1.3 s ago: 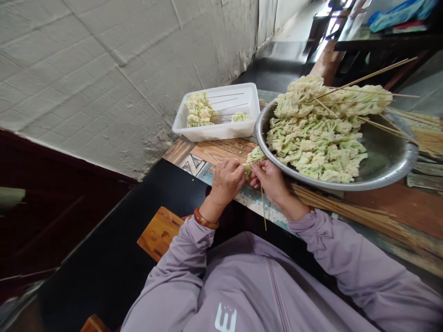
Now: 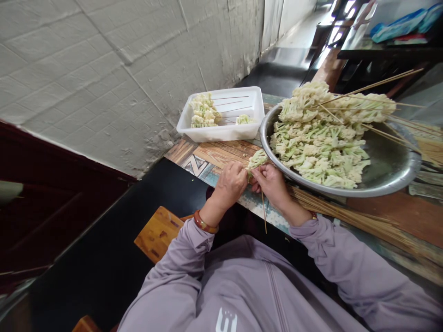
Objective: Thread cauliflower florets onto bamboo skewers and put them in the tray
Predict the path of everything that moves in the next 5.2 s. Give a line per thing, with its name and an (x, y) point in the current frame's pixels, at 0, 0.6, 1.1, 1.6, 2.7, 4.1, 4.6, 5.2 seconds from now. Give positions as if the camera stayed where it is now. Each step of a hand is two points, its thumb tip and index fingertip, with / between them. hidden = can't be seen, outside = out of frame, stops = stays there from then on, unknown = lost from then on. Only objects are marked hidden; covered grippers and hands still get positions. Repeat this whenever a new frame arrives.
bamboo skewer with cauliflower: (259, 165) (257, 166) (254, 162) (247, 168) stops
green-stemmed cauliflower floret: (248, 171) (243, 172) (241, 171) (232, 152) (231, 149) (232, 153) stops
left hand: (248, 175)/(246, 179) (226, 160)/(227, 163) (242, 167)/(240, 166) (231, 151)/(229, 148) (231, 150)/(226, 148) (234, 155)/(232, 151) (234, 151)/(234, 156) (238, 151)/(234, 160)
right hand: (250, 168)/(255, 174) (251, 168)/(255, 173) (252, 166)/(253, 172) (247, 171)/(247, 180) (246, 169)/(246, 179) (246, 172)/(250, 183) (247, 172)/(249, 181) (248, 171)/(247, 178)

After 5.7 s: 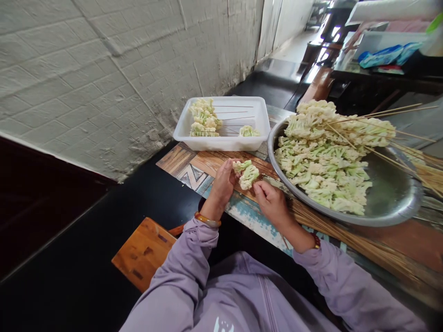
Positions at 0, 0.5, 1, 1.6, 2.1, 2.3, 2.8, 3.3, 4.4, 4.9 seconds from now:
bamboo skewer with cauliflower: (252, 182) (247, 183) (250, 177) (256, 176) (255, 176) (256, 177) (258, 184) (256, 187) (255, 190) (253, 192)
left hand: (232, 160)/(241, 162) (242, 166)/(237, 171) (243, 165)/(243, 162) (256, 172)/(251, 168) (260, 173)/(252, 164) (263, 175)/(254, 165) (259, 176)/(255, 172) (258, 169)/(253, 172) (250, 177)/(248, 176) (249, 180)/(246, 179)
right hand: (255, 186)/(252, 192) (252, 189)/(249, 195) (255, 185)/(251, 190) (259, 184)/(255, 190) (259, 185)/(256, 194) (260, 185)/(257, 194) (261, 188)/(259, 199) (260, 191)/(260, 204) (260, 195)/(259, 206) (259, 196)/(257, 207)

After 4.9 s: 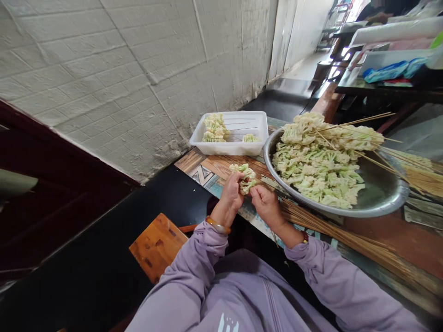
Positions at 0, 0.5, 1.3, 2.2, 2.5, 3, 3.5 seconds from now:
bamboo skewer with cauliflower: (248, 185) (251, 183) (251, 182) (252, 176) (253, 170) (257, 180) (255, 178)
green-stemmed cauliflower floret: (238, 168) (243, 170) (243, 168) (247, 163) (248, 163) (250, 165) (251, 166)
pale cauliflower floret: hidden hidden hidden hidden hidden (308, 155) (276, 136)
left hand: (245, 175)/(243, 175) (250, 177)/(248, 177) (251, 166)/(245, 169) (304, 177)/(304, 177) (303, 177)/(302, 174) (307, 157)/(304, 153) (276, 129)/(266, 134)
right hand: (252, 189)/(251, 198) (254, 187)/(253, 198) (252, 185)/(250, 194) (257, 182)/(254, 190) (253, 183)/(249, 186) (257, 182)/(254, 190) (257, 182)/(254, 190)

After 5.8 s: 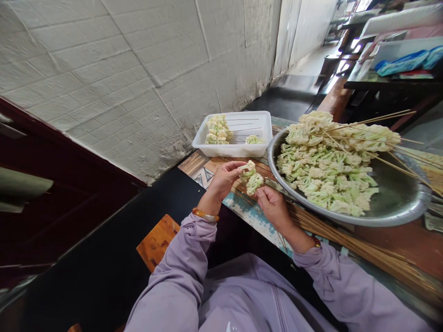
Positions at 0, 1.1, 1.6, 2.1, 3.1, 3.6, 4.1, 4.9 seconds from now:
bamboo skewer with cauliflower: hidden (254, 186) (254, 186) (255, 187) (259, 180) (246, 181) (247, 178) (257, 178)
green-stemmed cauliflower floret: hidden (246, 173) (247, 174) (247, 174) (251, 168) (242, 172) (240, 167) (256, 167)
pale cauliflower floret: (249, 167) (249, 160) (249, 162) (252, 162) (260, 162) (244, 162) (245, 158) (258, 158)
left hand: (247, 170)/(246, 164) (245, 163)/(245, 165) (246, 165)/(245, 166) (248, 166)/(247, 169) (227, 155)/(243, 161) (240, 162)/(244, 162) (220, 157)/(239, 161) (255, 158)/(252, 160)

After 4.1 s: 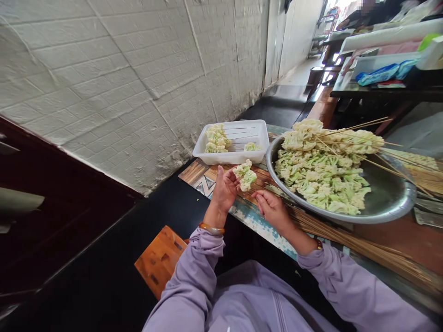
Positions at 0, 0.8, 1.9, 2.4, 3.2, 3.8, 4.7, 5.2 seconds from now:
bamboo skewer with cauliflower: (248, 184) (258, 183) (262, 182) (258, 169) (256, 186) stops
green-stemmed cauliflower floret: (242, 173) (256, 173) hidden hidden (248, 176) stops
pale cauliflower floret: (246, 165) (258, 164) hidden hidden (255, 167) stops
left hand: (222, 165)/(240, 168) (255, 165)/(253, 167) (294, 155)/(298, 154) (295, 167)/(298, 167) (244, 164)/(238, 162) (246, 164)/(242, 160) (247, 165)/(242, 159) (249, 167)/(242, 158)
right hand: (256, 196)/(252, 199) (260, 191)/(257, 198) (266, 187)/(262, 196) (263, 190)/(265, 198) (261, 192)/(259, 202) stops

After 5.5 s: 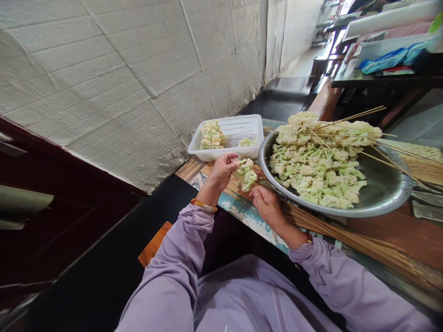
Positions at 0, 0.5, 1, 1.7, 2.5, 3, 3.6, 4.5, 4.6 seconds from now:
left hand: (243, 165)/(238, 156) (239, 161)/(241, 161) (240, 165)/(239, 167) unknown

